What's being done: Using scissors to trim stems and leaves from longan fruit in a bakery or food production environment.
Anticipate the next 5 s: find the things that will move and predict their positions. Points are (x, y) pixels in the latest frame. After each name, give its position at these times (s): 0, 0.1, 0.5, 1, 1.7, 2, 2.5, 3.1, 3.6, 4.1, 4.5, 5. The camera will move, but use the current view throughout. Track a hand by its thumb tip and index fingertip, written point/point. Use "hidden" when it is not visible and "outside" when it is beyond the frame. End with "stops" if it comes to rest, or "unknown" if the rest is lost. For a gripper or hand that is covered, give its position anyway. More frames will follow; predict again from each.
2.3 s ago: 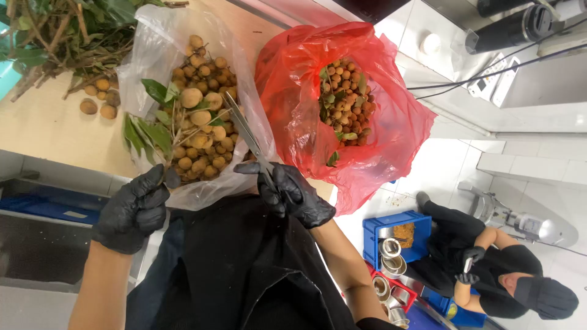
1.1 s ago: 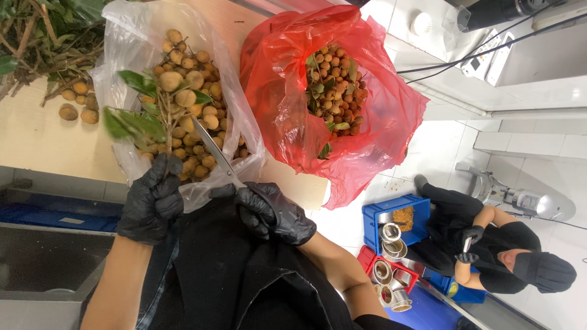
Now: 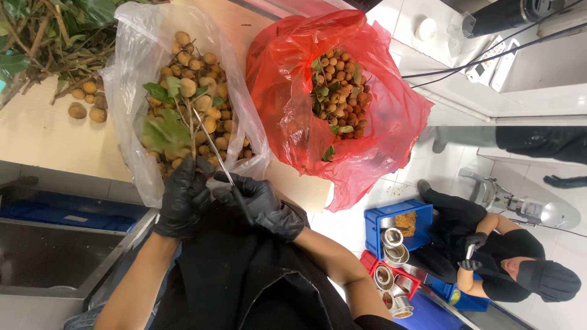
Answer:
metal scissors with black handles: (226, 172) (226, 173) (231, 166) (228, 172) (263, 179) (265, 186) (263, 178) (290, 194) (272, 178) (260, 175) (243, 169) (257, 172)
leafy longan sprig: (183, 119) (189, 118) (182, 119) (149, 105) (179, 139) (191, 139) (191, 139) (190, 126) (208, 132) (201, 134) (205, 132) (129, 94)
left hand: (187, 159)/(206, 169) (188, 159)/(207, 169) (183, 159)/(197, 171) (161, 155)/(162, 161) (148, 169)/(172, 169) (169, 183)/(174, 183) (172, 178)/(173, 191) (156, 164)/(163, 166) (175, 170)/(172, 164) (166, 172)/(167, 154) (172, 180)/(170, 155) (87, 139)/(104, 138)
right hand: (223, 198)/(218, 179) (227, 192)/(223, 177) (237, 179)/(216, 177) (227, 192)/(216, 179) (285, 216)/(264, 194) (272, 214)/(259, 192) (267, 204)/(254, 189) (289, 214)/(275, 192) (268, 199)/(271, 175) (258, 190)/(250, 187) (234, 178)/(234, 179) (261, 184)/(243, 184)

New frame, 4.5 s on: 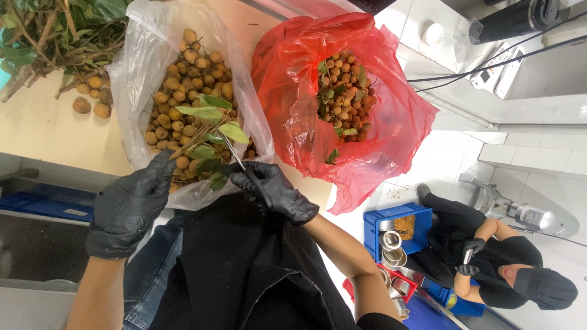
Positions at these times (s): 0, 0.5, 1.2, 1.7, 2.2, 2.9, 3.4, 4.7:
metal scissors with black handles: (244, 170) (258, 173) (266, 199) (362, 180) (368, 178) (366, 176) (369, 177) (391, 194)
leafy longan sprig: (207, 133) (133, 93) hidden hidden hidden hidden hidden hidden
leafy longan branch with long stem: hidden hidden hidden hidden hidden (299, 114) (321, 96) (420, 90)
left hand: (173, 180)/(172, 155) (89, 137)/(106, 137) outside (326, 119)/(326, 111) (299, 111)/(286, 110) (309, 121)/(296, 121) (320, 98)/(306, 102) (427, 93)/(437, 96)
right hand: (234, 179)/(234, 180) (261, 186)/(244, 185) (266, 221)/(255, 208) (368, 184)/(344, 168) (374, 186)/(346, 173) (370, 183)/(341, 171) (373, 185)/(343, 172) (399, 240)/(361, 196)

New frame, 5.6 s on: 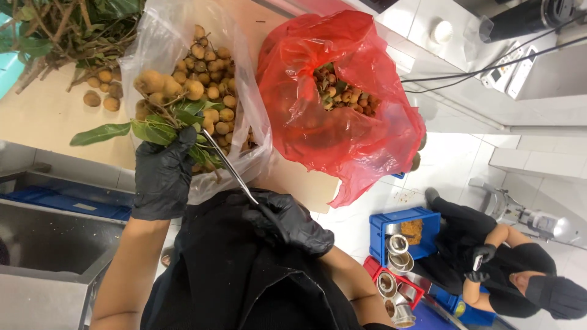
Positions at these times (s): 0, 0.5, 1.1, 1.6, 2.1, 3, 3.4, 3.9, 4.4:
metal scissors with black handles: (250, 197) (255, 187) (266, 196) (249, 186) (251, 198) (258, 197) (260, 190) (265, 192) (270, 190)
leafy longan branch with long stem: (167, 117) (171, 117) (191, 132) (181, 136) (179, 139) (183, 144) (187, 163) (178, 159) (180, 154)
left hand: (189, 134)/(179, 119) (182, 133)/(183, 122) (201, 154)/(203, 153) (192, 151)/(197, 149) (178, 158)/(183, 154) (181, 158)/(185, 156) (180, 182)/(191, 159) (168, 170)/(183, 148) (167, 169)/(187, 148)
right hand: (250, 219)/(243, 204) (257, 206)/(246, 199) (278, 217)/(257, 210) (251, 206)/(244, 202) (260, 219)/(251, 220) (261, 220)/(255, 199) (271, 211)/(264, 206) (274, 208)/(262, 201) (283, 204)/(275, 202)

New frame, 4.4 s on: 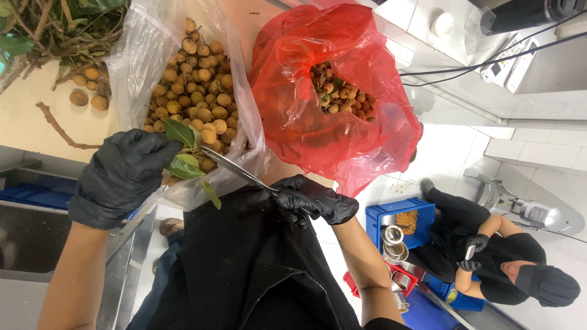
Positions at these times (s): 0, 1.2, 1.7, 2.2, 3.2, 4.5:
metal scissors with black handles: (264, 186) (273, 172) (278, 182) (291, 190) (376, 173) (368, 171)
leafy longan branch with long stem: (170, 151) (32, 39) hidden hidden hidden hidden
left hand: (156, 167)/(176, 144) (62, 51)/(72, 56) unknown
right hand: (278, 200)/(270, 198) (287, 191)/(254, 179) (289, 199)/(260, 189) (308, 235)/(278, 216) (389, 179)/(363, 161) (379, 177)/(352, 160)

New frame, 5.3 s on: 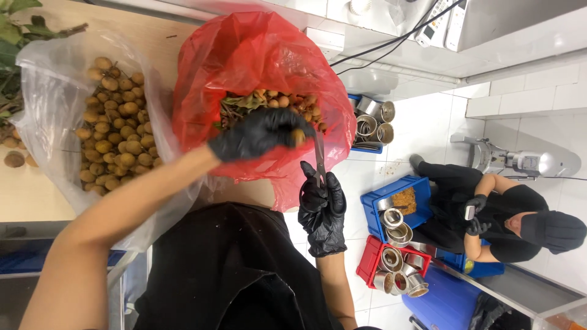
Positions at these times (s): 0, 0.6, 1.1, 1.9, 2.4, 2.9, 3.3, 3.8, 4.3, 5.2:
metal scissors with black handles: (321, 174) (323, 179) (315, 178) (327, 181) (353, 191) (352, 171) (356, 145) (288, 92) (349, 160) (157, 198)
longan cluster on bare woody stem: hidden hidden hidden (291, 116) (312, 81) (298, 79) (288, 134) (273, 131) (288, 132) (97, 180)
left hand: (297, 144)/(308, 133) (13, 131)/(1, 124) (0, 128)/outside (276, 137)/(271, 135) (299, 94)/(292, 100) (307, 107)/(314, 102) (279, 146)/(288, 143) (280, 130)/(278, 110) (289, 140)/(283, 139) (90, 210)/(95, 194)
right hand: (332, 176)/(304, 165) (335, 181)/(307, 170) (326, 180)/(297, 171) (336, 186)/(309, 171) (350, 210)/(322, 184) (335, 190)/(324, 167) (328, 157)/(332, 135) (276, 122)/(277, 112) (344, 177)/(323, 160) (177, 215)/(155, 222)

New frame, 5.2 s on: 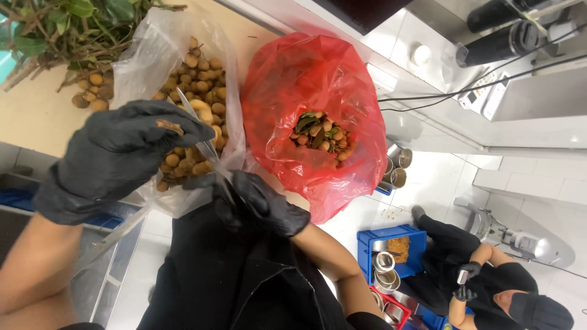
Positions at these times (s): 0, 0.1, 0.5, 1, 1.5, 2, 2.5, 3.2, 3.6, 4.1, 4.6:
metal scissors with black handles: (216, 163) (205, 155) (224, 164) (221, 161) (217, 160) (231, 152) (225, 127) (280, 77) (279, 72) (282, 61) (285, 56)
longan cluster on bare woody stem: (188, 128) (183, 127) (149, 126) (159, 138) (156, 150) (153, 142) (197, 138) (232, 129) (228, 134) (224, 116) (222, 114)
single blemished longan: hidden hidden hidden hidden hidden hidden hidden hidden (186, 148) (112, 111) (98, 114)
left hand: (171, 154)/(186, 140) (168, 147)/(178, 137) (134, 122)/(138, 121) (139, 133)/(145, 126) (117, 150)/(127, 149) (118, 134)/(122, 136) (208, 137)/(216, 124) (207, 153)/(208, 126) (191, 149)/(199, 141) (115, 107)/(101, 97) (212, 146)/(201, 127)
right hand: (233, 182)/(206, 186) (220, 177)/(199, 185) (239, 177)/(213, 184) (232, 177)/(208, 180) (222, 176)/(213, 176) (229, 171)/(217, 161) (203, 149)/(207, 113) (241, 104)/(252, 86) (236, 103)/(245, 85) (237, 89)/(248, 74) (238, 88)/(252, 70)

